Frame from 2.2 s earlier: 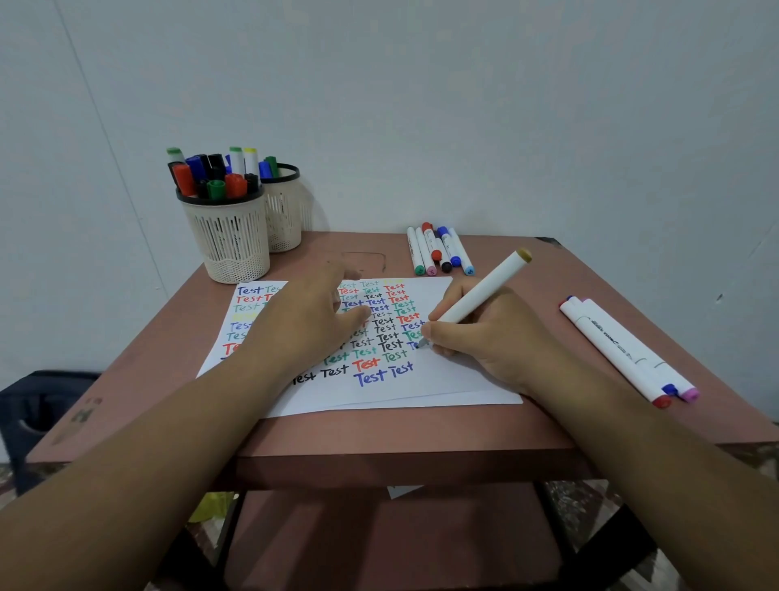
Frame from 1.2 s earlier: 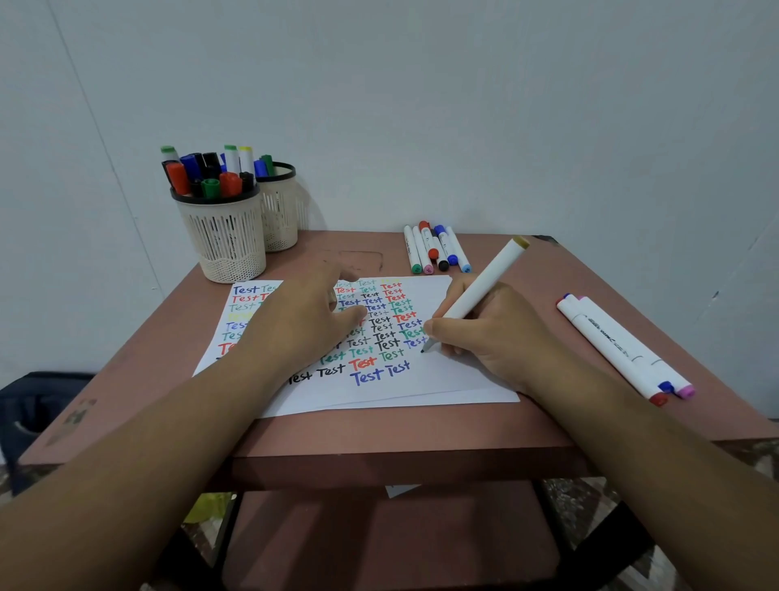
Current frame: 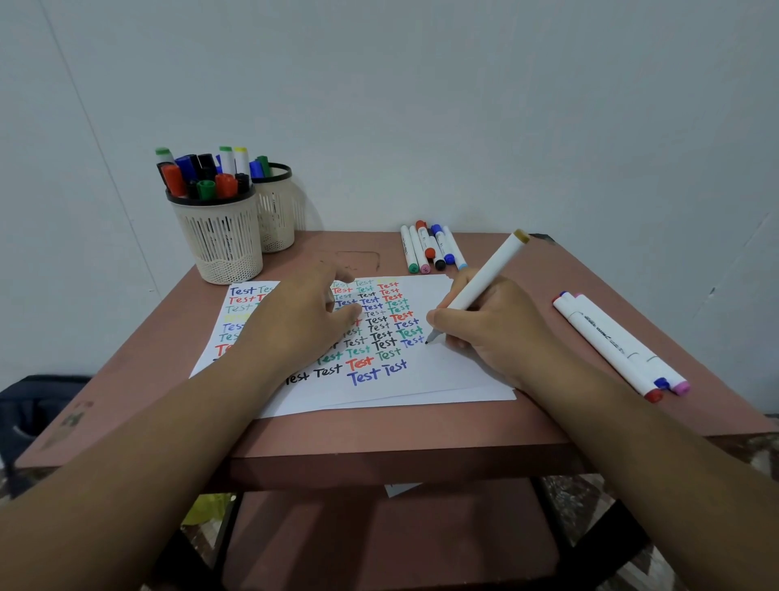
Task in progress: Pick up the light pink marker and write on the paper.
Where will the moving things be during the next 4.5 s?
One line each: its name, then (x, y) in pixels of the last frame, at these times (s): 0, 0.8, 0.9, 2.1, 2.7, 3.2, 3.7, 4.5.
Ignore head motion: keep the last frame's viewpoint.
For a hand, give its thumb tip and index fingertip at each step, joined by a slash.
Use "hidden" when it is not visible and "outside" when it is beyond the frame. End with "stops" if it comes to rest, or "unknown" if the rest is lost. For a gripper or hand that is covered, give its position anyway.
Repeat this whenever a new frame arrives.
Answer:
white marker with light brown ends: (481, 283) (479, 283) (483, 278) (434, 293) (431, 295) (450, 286) (572, 293) (635, 333)
paper sheet covered with colorful Test words: (352, 339) (352, 339) (352, 339) (352, 339) (352, 339) (352, 339) (365, 326) (390, 320)
left hand: (357, 301)/(351, 275) (342, 286)/(347, 253) (350, 288)/(347, 260) (375, 318)/(377, 295) (374, 316)/(370, 303) (397, 328)/(364, 321) (422, 320)/(405, 306) (516, 311)/(516, 304)
right hand: (428, 316)/(448, 316) (428, 319)/(443, 319) (430, 312)/(446, 315) (427, 301)/(432, 290) (420, 304)/(427, 299) (459, 264)/(452, 267) (556, 256)/(555, 284) (629, 308)/(622, 316)

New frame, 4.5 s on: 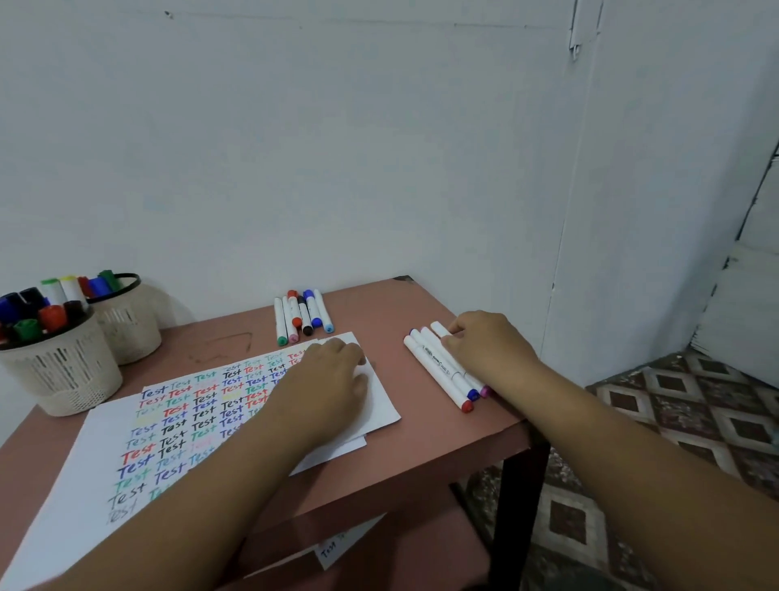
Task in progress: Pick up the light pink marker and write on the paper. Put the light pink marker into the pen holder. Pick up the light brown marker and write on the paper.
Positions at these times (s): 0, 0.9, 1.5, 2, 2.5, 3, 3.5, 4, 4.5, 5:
red whiteboard marker: (295, 308) (295, 308) (295, 308) (295, 308) (292, 304) (234, 318) (166, 362) (291, 317) (316, 355) (309, 362)
paper sheet covered with colorful Test words: (250, 403) (254, 411) (214, 428) stops
left hand: (362, 363)/(366, 354) (341, 360)/(321, 342) (176, 409)/(135, 394) (164, 416)/(136, 394) (167, 421)/(164, 390) (151, 405)/(139, 356) (123, 390)/(130, 401) (148, 412)/(151, 371) (182, 426)/(185, 409) (179, 427)/(184, 410)
right hand: (453, 334)/(455, 339) (389, 360)/(394, 359) (303, 400)/(313, 375) (290, 351)/(296, 353) (295, 312)/(302, 317) (241, 312)/(250, 325) (138, 355)/(137, 350) (241, 338)/(265, 321) (267, 404)/(278, 394) (263, 408)/(273, 396)

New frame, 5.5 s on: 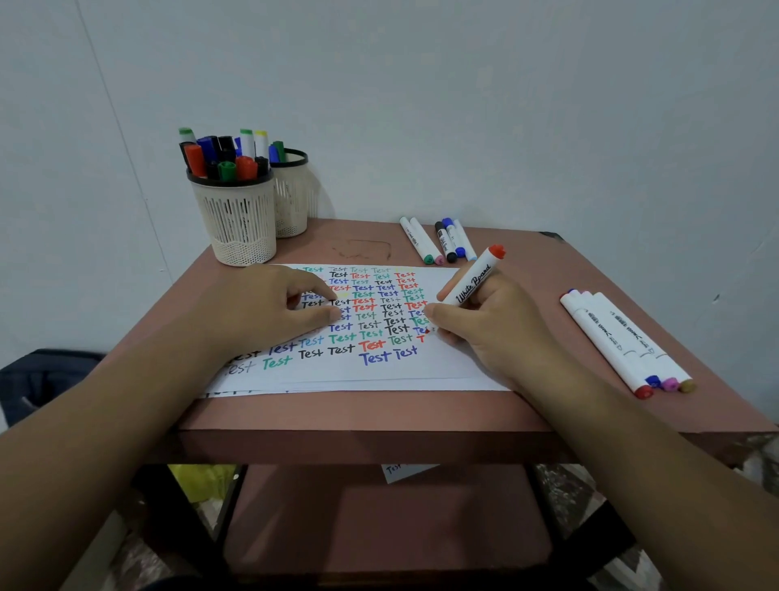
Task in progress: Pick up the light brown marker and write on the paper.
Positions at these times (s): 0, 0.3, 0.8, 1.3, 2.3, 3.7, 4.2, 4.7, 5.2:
red whiteboard marker: (469, 283) (466, 286) (468, 285) (469, 284) (473, 280) (360, 259) (351, 256) (344, 251) (300, 84)
left hand: (340, 304)/(337, 296) (340, 303)/(336, 293) (340, 303)/(335, 293) (340, 303)/(336, 294) (339, 305)/(333, 292) (317, 280)/(315, 284) (306, 271)/(307, 285) (322, 272)/(307, 237) (313, 266)/(290, 230)
right hand: (427, 308)/(438, 304) (424, 312)/(436, 308) (425, 312)/(435, 303) (427, 306)/(439, 296) (433, 303)/(445, 296) (347, 267)/(360, 255) (331, 264)/(345, 255) (358, 259)/(319, 225) (311, 96)/(320, 42)

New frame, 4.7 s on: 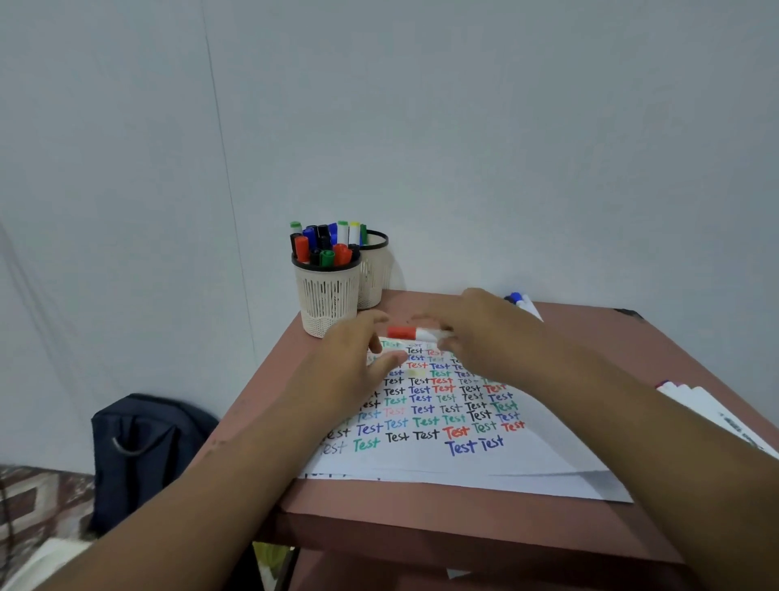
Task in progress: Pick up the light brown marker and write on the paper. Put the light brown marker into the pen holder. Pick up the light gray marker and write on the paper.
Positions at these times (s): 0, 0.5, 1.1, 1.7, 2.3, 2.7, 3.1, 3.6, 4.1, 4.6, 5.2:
red whiteboard marker: (428, 334) (396, 187) (363, 242) stops
white marker with green ends: (483, 311) (483, 311) (483, 311) (483, 313) (445, 297) (437, 312) (542, 344) (579, 375) stops
left hand: (405, 352)/(391, 317) (394, 344)/(373, 307) (400, 363)/(388, 332) (408, 372)/(395, 352) (406, 351)/(397, 305) (404, 342)/(410, 333) (419, 361)/(409, 334) (417, 375)/(408, 365) stops
right hand: (439, 340)/(403, 307) (400, 192)/(411, 150) (438, 242)/(413, 249) (491, 321)/(493, 334) (466, 292)/(463, 289) (446, 307)/(446, 306) (534, 332)/(524, 337) (516, 414)/(532, 391) (514, 425)/(527, 401) stops

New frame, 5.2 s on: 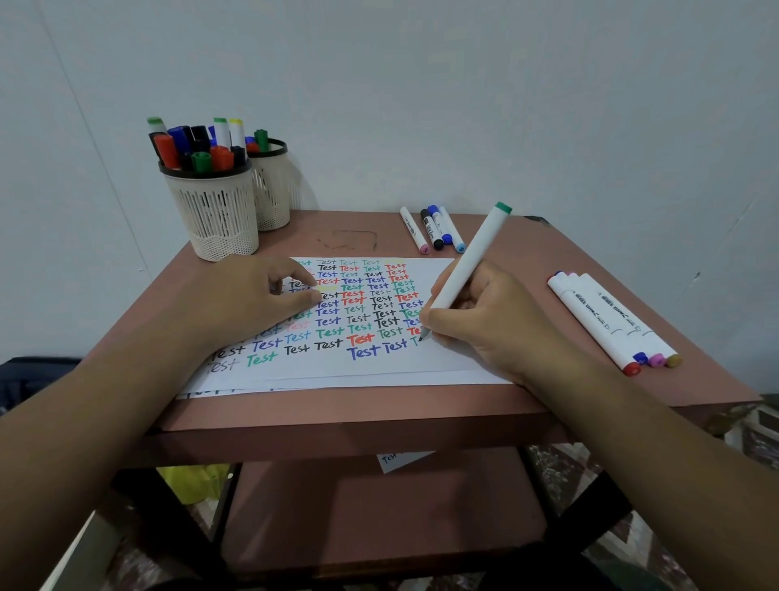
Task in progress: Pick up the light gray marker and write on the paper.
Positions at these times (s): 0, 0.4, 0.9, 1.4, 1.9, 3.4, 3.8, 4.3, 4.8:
white marker with green ends: (469, 264) (468, 265) (474, 260) (474, 260) (479, 257) (358, 208) (339, 228) (321, 209) (305, 225)
left hand: (321, 288)/(316, 279) (323, 287)/(317, 279) (321, 289)/(315, 280) (321, 287)/(316, 279) (320, 289)/(315, 280) (295, 267)/(300, 254) (296, 266)/(317, 255) (289, 245)/(292, 261) (297, 250)/(284, 211)
right hand: (419, 318)/(431, 294) (419, 319)/(430, 297) (425, 314)/(435, 291) (428, 317)/(437, 294) (429, 308)/(441, 286) (329, 236)/(337, 223) (313, 253)/(315, 239) (336, 228)/(375, 166) (314, 235)/(312, 223)

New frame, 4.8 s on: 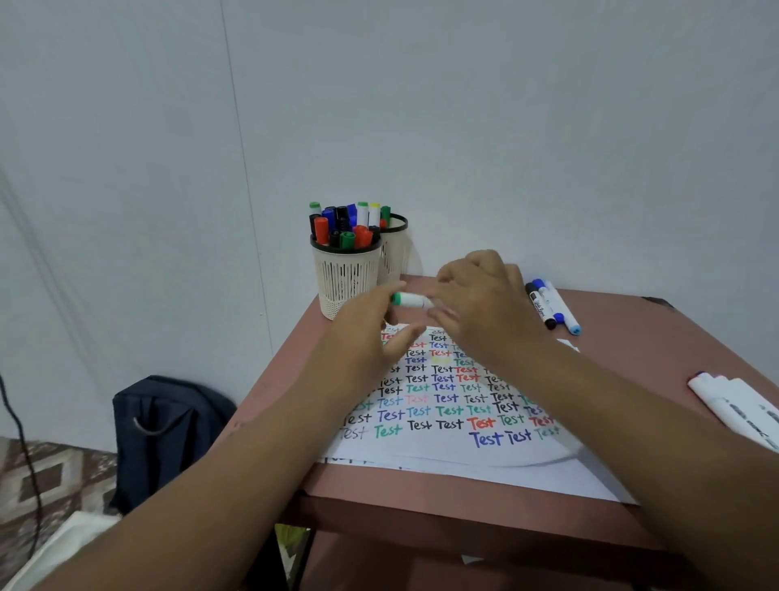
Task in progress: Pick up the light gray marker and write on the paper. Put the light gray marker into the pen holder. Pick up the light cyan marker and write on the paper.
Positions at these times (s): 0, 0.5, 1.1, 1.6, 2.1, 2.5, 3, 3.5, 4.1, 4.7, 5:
white marker with green ends: (431, 302) (421, 176) (393, 218) stops
white marker with light pink ends: (518, 302) (518, 302) (518, 302) (519, 305) (455, 285) (444, 295) (573, 333) (610, 360) (559, 288) stops
left hand: (421, 325)/(412, 286) (420, 339)/(397, 305) (423, 346)/(406, 316) (425, 348)/(404, 316) (427, 339)/(411, 289) (412, 313)/(417, 320) (444, 337)/(428, 321) (435, 354)/(424, 347) (434, 353)/(422, 326) (434, 351)/(425, 329) (433, 353)/(425, 332)
right hand: (433, 309)/(433, 298) (430, 169)/(432, 167) (440, 225)/(433, 214) (525, 317)/(537, 328) (473, 283)/(470, 277) (452, 293)/(450, 288) (581, 317)/(567, 318) (561, 392)/(580, 367) (527, 309)/(534, 301) (530, 320)/(531, 314) (529, 315)/(530, 310)

